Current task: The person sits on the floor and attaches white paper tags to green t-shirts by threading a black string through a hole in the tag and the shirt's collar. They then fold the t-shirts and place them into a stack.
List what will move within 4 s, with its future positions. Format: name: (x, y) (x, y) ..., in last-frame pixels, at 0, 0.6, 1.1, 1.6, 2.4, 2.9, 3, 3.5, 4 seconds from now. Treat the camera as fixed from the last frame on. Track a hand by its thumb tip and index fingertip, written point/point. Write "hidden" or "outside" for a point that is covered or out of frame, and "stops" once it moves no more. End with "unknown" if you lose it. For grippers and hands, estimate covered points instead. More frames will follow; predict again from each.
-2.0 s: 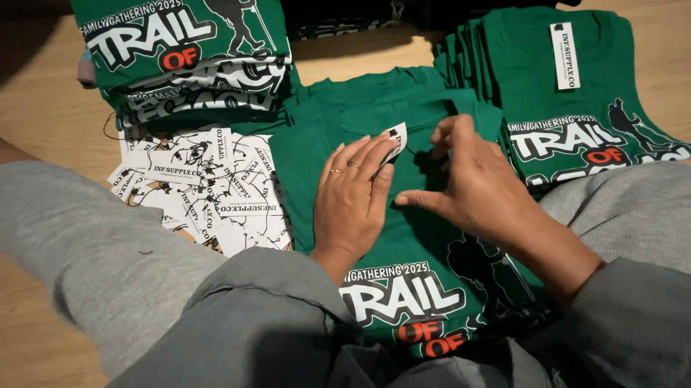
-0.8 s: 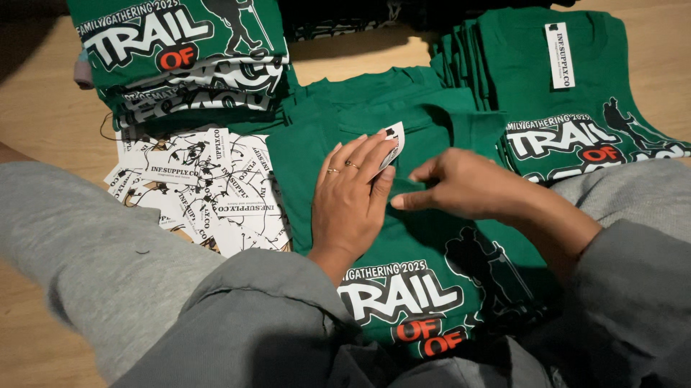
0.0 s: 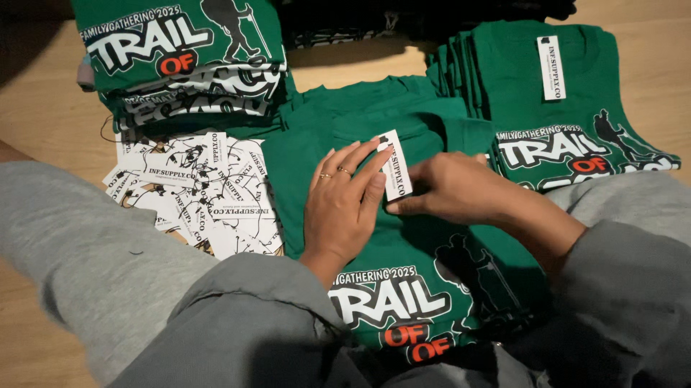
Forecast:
green printed t-shirt: (395, 231) (402, 227) (400, 220) (395, 217) stops
white paper tag: (395, 165) (387, 171) (382, 163) (380, 158) (378, 155) (388, 162) (388, 162) (388, 162) (385, 151)
left hand: (383, 177)/(392, 149) (313, 150)/(303, 119) (274, 117)/(267, 119) (295, 144)/(276, 152) (286, 167)/(266, 166) (306, 178)/(240, 153) (349, 161)/(294, 118) (424, 210)/(393, 138) (386, 174)/(382, 135)
right hand: (389, 206)/(407, 203) (461, 141)/(466, 97) (473, 92)/(478, 89) (466, 129)/(478, 130) (468, 141)/(491, 158) (488, 166)/(517, 122) (481, 143)/(492, 104) (418, 162)/(404, 133) (410, 166)/(395, 141)

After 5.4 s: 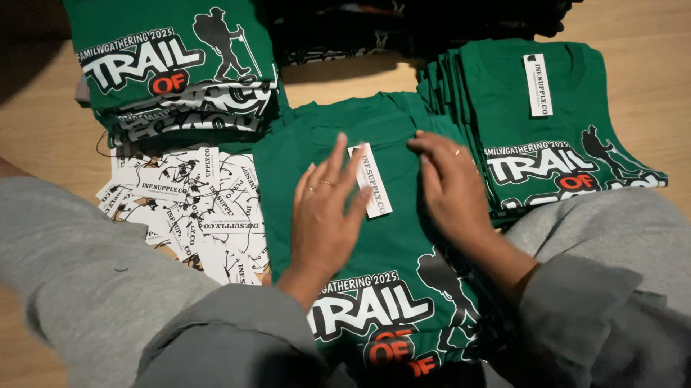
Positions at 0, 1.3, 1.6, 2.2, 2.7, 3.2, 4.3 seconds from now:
green printed t-shirt: (382, 231) (381, 225) (381, 224) (412, 185) (445, 153) (561, 143) (561, 143)
white paper tag: (371, 181) (366, 171) (368, 170) (404, 132) (425, 103) (568, 97) (568, 97)
green printed t-shirt: hidden hidden hidden (393, 326) (393, 326) (393, 326) (377, 289)
left hand: (369, 188)/(363, 147) (269, 133)/(243, 139) (281, 195)/(289, 168) (319, 160)/(327, 120) (349, 142)/(356, 91) (398, 137)/(342, 90) (322, 223)/(243, 202)
right hand: (428, 160)/(409, 144) (453, 121)/(473, 99) (459, 169)/(449, 148) (514, 128)/(506, 84) (553, 100)/(518, 54) (480, 87)/(494, 46) (419, 196)/(470, 173)

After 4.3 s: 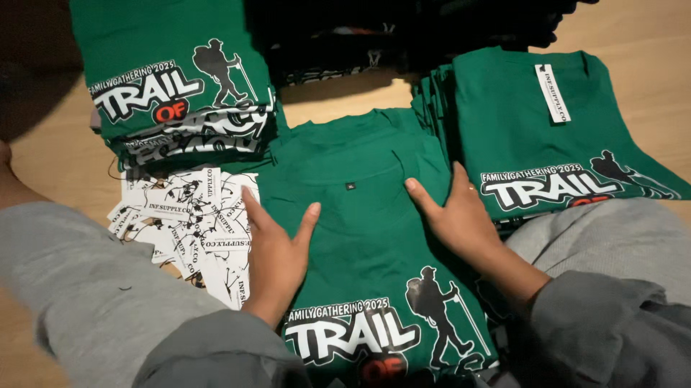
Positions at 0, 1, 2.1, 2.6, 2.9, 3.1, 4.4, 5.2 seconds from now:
green printed t-shirt: (367, 264) (368, 266) outside stops
white paper tag: hidden hidden hidden hidden hidden hidden (289, 251) (273, 271)
left hand: (317, 207)/(246, 188) (329, 206)/(270, 231) (353, 248)/(353, 213) (247, 248)/(235, 242) (261, 253)/(263, 239) (260, 253)/(256, 241) (363, 246)/(357, 229) (356, 246)/(363, 225)
right hand: (408, 183)/(456, 165) (414, 207)/(470, 214) (368, 242)/(359, 209) (370, 242)/(358, 215) (368, 243)/(357, 217) (369, 242)/(358, 217) (374, 245)/(372, 232) (376, 243)/(370, 231)

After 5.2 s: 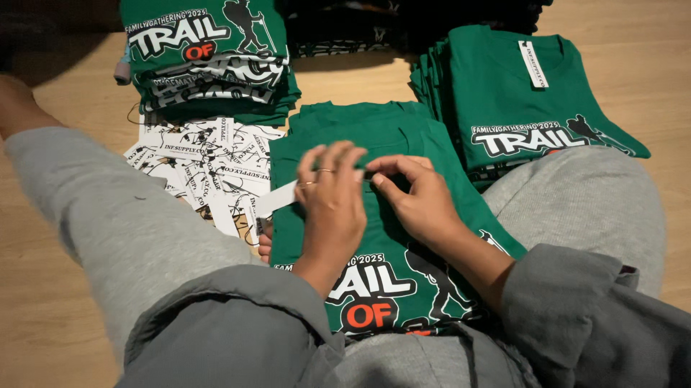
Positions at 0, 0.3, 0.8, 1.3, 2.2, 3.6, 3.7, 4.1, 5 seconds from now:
white paper tag: (279, 198) (271, 207) (272, 206) (271, 206) (269, 210) hidden hidden hidden hidden
left hand: (356, 175)/(363, 153) (366, 179)/(371, 167) (368, 191)/(379, 164) (345, 168)/(343, 170) (339, 172)/(338, 172) (351, 173)/(347, 182) (351, 174)/(353, 180) (357, 175)/(358, 174) (358, 175)/(357, 173)
right hand: (375, 179)/(369, 167) (377, 180)/(378, 164) (379, 178)/(378, 161) (370, 176)/(373, 166) (359, 147)/(360, 147) (375, 177)/(376, 173) stops

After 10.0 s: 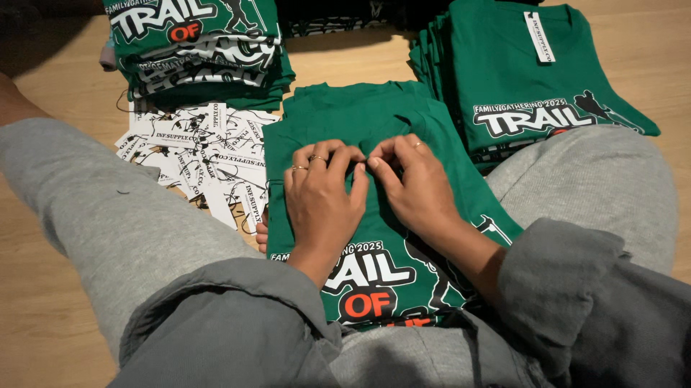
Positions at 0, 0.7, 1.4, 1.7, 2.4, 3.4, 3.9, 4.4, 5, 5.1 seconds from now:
white paper tag: hidden (266, 200) (277, 213) (274, 217) (271, 220) (339, 166) (344, 164) (335, 176) (365, 174) (365, 173)
left hand: (359, 168)/(359, 161) (355, 166)/(357, 159) (360, 154)/(333, 134) (325, 155)/(315, 135) (333, 153)/(314, 134) (322, 153)/(311, 145) (329, 157)/(336, 144) (341, 173)/(336, 180) (351, 165)/(337, 152) (388, 192)/(346, 147)
right hand: (373, 162)/(376, 160) (398, 141)/(399, 138) (379, 152)/(379, 154) (366, 162)/(367, 161) (365, 169)/(367, 167) (458, 116)/(474, 118) (395, 147)/(395, 129) (387, 151)/(394, 147) stops

